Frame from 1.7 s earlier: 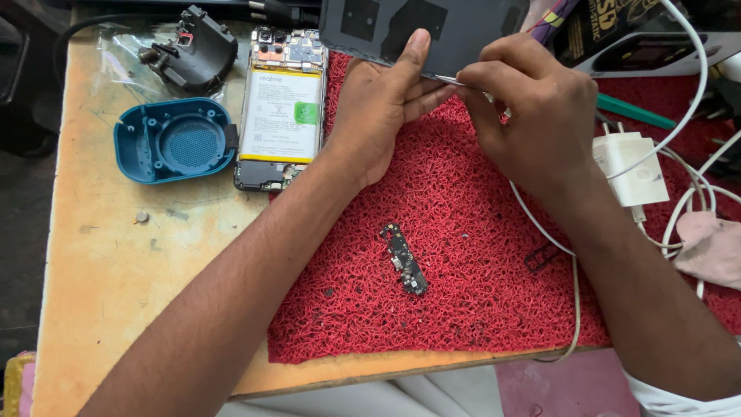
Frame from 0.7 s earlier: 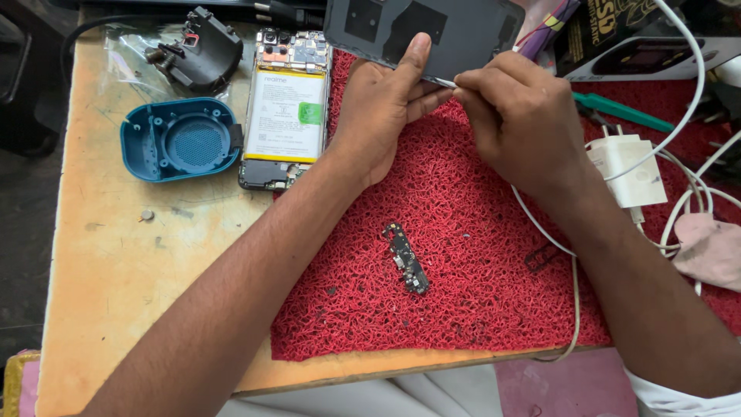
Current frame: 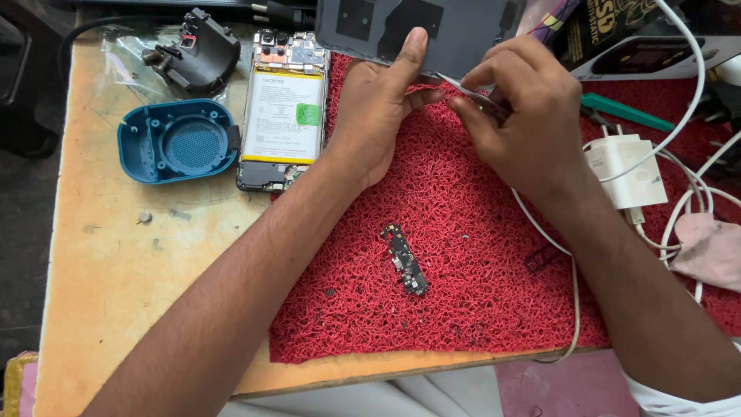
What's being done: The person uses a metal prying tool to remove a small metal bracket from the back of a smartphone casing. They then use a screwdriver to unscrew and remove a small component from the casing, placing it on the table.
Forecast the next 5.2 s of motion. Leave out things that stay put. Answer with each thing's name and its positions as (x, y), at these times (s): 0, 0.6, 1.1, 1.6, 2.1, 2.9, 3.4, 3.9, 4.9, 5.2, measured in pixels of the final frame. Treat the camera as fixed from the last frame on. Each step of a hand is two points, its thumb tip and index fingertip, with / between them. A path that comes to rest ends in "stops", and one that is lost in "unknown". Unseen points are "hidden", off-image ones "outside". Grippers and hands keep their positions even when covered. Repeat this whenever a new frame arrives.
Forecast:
gray phone back cover: (419, 25) (423, 8) (430, 7) outside (440, 1) (447, 6) (448, 7) (452, 9) (459, 14) outside
metal tweezers: (477, 97) (494, 74) (513, 58) (496, 52) (509, 62) (498, 53) (498, 50) (503, 48) (501, 55) (511, 51)
left hand: (417, 35)/(441, 54) (406, 27)/(431, 44) (419, 40)/(424, 30) (382, 20)/(412, 19) (406, 36)/(398, 31) (415, 38)/(412, 34) (416, 39)/(416, 36) (420, 47)/(405, 11) (427, 47)/(415, 18) (429, 43)/(421, 18)
right hand: (457, 96)/(475, 89) (476, 65)/(489, 60) (506, 60)/(513, 57) (499, 55)/(502, 56) (498, 64)/(511, 59) (501, 54)/(491, 43) (503, 53)/(501, 49) (508, 53)/(506, 47) (510, 57)/(506, 61) (506, 62)/(514, 55)

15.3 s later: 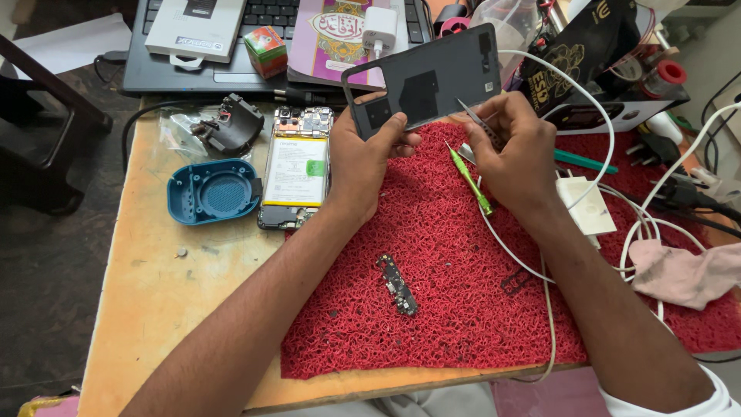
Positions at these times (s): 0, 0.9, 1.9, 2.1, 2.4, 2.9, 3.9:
gray phone back cover: (421, 85) (420, 85) (401, 91) stops
metal tweezers: (480, 123) (470, 115) (466, 131) (458, 121) (471, 132) (468, 125) (460, 123)
right hand: (469, 121)/(479, 119) (472, 119)/(468, 118) (454, 133)/(463, 124) (459, 128)/(459, 123) (458, 132)/(460, 122) (462, 126)/(464, 120) (464, 127)/(464, 121)

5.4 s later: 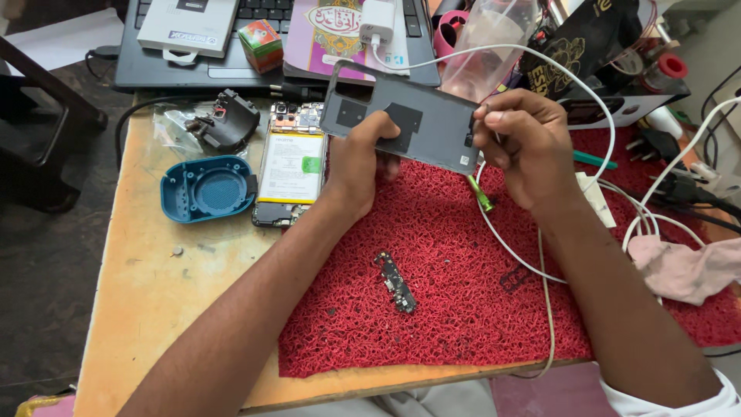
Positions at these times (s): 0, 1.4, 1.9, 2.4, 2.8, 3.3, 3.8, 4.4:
gray phone back cover: (402, 118) (431, 295) stops
metal tweezers: (496, 131) (466, 127) (426, 116) (436, 121) (430, 127) (436, 133) stops
small flat metal blade: hidden (469, 148) (469, 148) (468, 150) (481, 123) (468, 113) (466, 117) (462, 121)
left hand: (389, 123)/(392, 137) (440, 152)/(458, 120) (426, 130)/(437, 113) (428, 134)/(442, 126) (428, 134)/(437, 137) (430, 144)/(436, 137) stops
right hand: (494, 117)/(487, 114) (510, 87)/(497, 89) (467, 158)/(471, 143) (466, 158)/(476, 147) (482, 127)/(483, 122) (475, 112)/(481, 115) (474, 117)/(479, 118) (470, 121)/(473, 122)

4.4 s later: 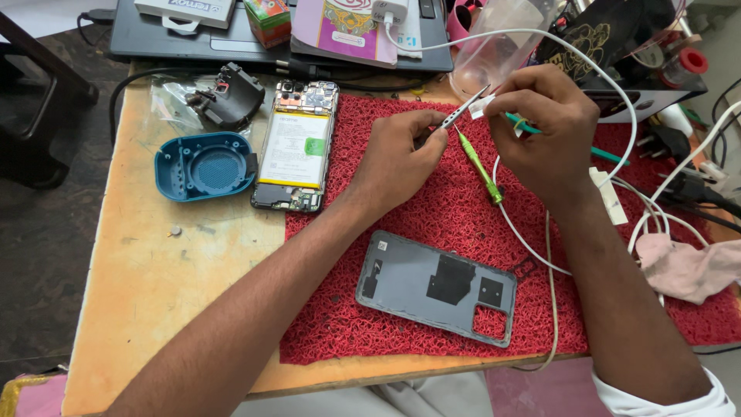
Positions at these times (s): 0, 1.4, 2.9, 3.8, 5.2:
metal tweezers: (449, 120) (460, 113) (468, 136) (455, 115) (461, 115)
small flat metal blade: (482, 107) (494, 102) (545, 80) (476, 135) (476, 135)
left hand: (443, 131)/(449, 121) (452, 121)/(458, 128) (460, 145)/(462, 139) (454, 126)/(453, 107) (451, 121)/(453, 126)
right hand: (488, 107)/(491, 109) (504, 101)/(500, 97) (565, 77)/(569, 72) (508, 102)/(505, 100) (512, 100)/(516, 104)

